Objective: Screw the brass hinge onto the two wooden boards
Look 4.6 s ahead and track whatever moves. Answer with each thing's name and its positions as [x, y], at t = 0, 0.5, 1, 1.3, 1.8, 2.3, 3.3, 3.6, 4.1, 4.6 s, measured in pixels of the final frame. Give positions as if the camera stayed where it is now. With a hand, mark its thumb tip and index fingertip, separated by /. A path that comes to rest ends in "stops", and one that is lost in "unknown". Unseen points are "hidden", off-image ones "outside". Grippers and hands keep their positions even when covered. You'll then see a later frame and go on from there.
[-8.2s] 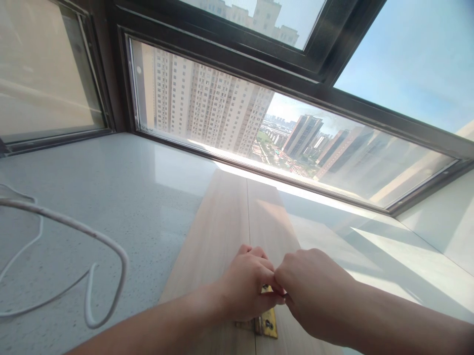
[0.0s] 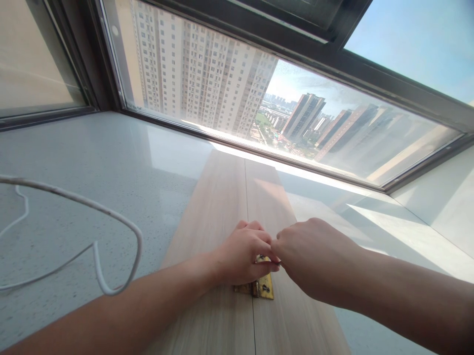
black-handled screwdriver: hidden hidden hidden [275, 265] [273, 267] [283, 258] [279, 255] [283, 262] [285, 258] [282, 250]
left hand: [278, 269]/[276, 269] [275, 267]/[272, 272] [274, 268]/[273, 273] [264, 252]/[274, 256] [249, 225]/[260, 225] [249, 224]/[261, 222] [251, 225]/[262, 224] [251, 226]/[262, 224] [254, 228]/[263, 226] [261, 267]/[268, 263]

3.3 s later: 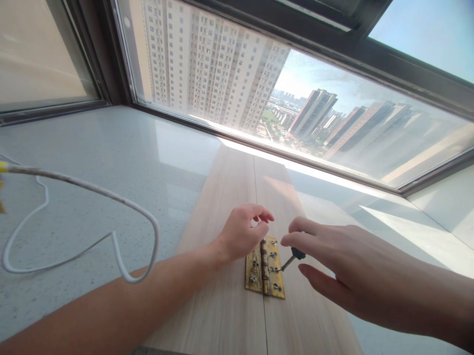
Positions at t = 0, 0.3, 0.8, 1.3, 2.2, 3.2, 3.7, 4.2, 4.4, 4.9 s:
black-handled screwdriver: [295, 255] [299, 262] [301, 259] [298, 251] [304, 249] [307, 253] [308, 253] [310, 249] [311, 262] [315, 256]
left hand: [263, 223]/[274, 222] [263, 224]/[275, 223] [266, 226]/[276, 224] [274, 266]/[280, 263] [285, 267]/[283, 269] [284, 265]/[279, 262] [286, 272]/[283, 268] [290, 272]/[284, 271] [289, 273]/[288, 272] [290, 268]/[291, 270]
right hand: [305, 259]/[300, 262] [307, 260]/[308, 269] [303, 258]/[307, 268] [303, 250]/[302, 258] [309, 248]/[311, 258] [310, 253]/[312, 261] [310, 257]/[305, 259] [302, 255]/[311, 258] [323, 271]/[314, 276] [317, 264]/[317, 271]

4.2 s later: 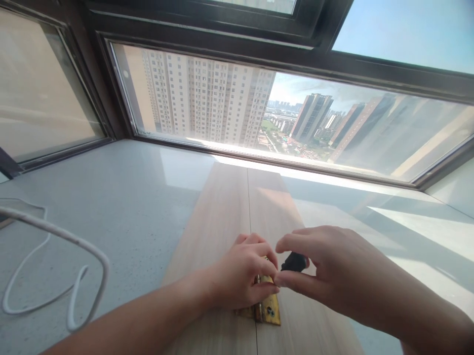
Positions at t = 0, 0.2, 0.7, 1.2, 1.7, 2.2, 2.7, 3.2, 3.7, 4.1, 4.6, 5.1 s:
black-handled screwdriver: [292, 263] [290, 279] [294, 271] [295, 273] [294, 271] [292, 267] [291, 266] [294, 271] [294, 272] [295, 273] [293, 272] [293, 277]
left hand: [281, 291]/[275, 291] [280, 292]/[280, 291] [280, 286]/[282, 288] [280, 283]/[276, 287] [288, 287]/[275, 291] [285, 285]/[272, 290] [291, 292]/[277, 293] [293, 297]/[280, 292] [296, 298]/[280, 294] [294, 296]/[281, 294] [293, 296]/[277, 294] unknown
right hand: [284, 271]/[294, 274] [302, 288]/[292, 293] [296, 280]/[297, 287] [293, 283]/[293, 286] [284, 280]/[300, 288] [287, 278]/[304, 279] [282, 279]/[299, 281] [290, 286]/[295, 289] [285, 288]/[301, 285] [287, 288]/[302, 288] [286, 291]/[302, 286] [287, 299]/[293, 288]

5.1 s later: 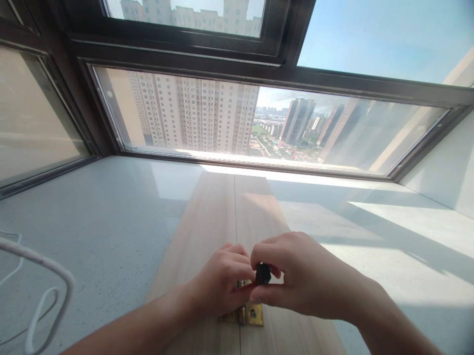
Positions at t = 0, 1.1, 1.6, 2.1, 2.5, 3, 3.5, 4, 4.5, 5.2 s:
black-handled screwdriver: [262, 274] [265, 276] [265, 275] [266, 274] [266, 273] [265, 275] [270, 280] [268, 281] [265, 278] [262, 280]
right hand: [257, 295]/[261, 285] [264, 291]/[261, 287] [261, 292]/[265, 289] [257, 297]/[268, 285] [260, 293]/[275, 285] [260, 296]/[274, 287] [265, 297]/[262, 288] [265, 297]/[261, 291] [258, 300]/[268, 292] [260, 308]/[259, 292]

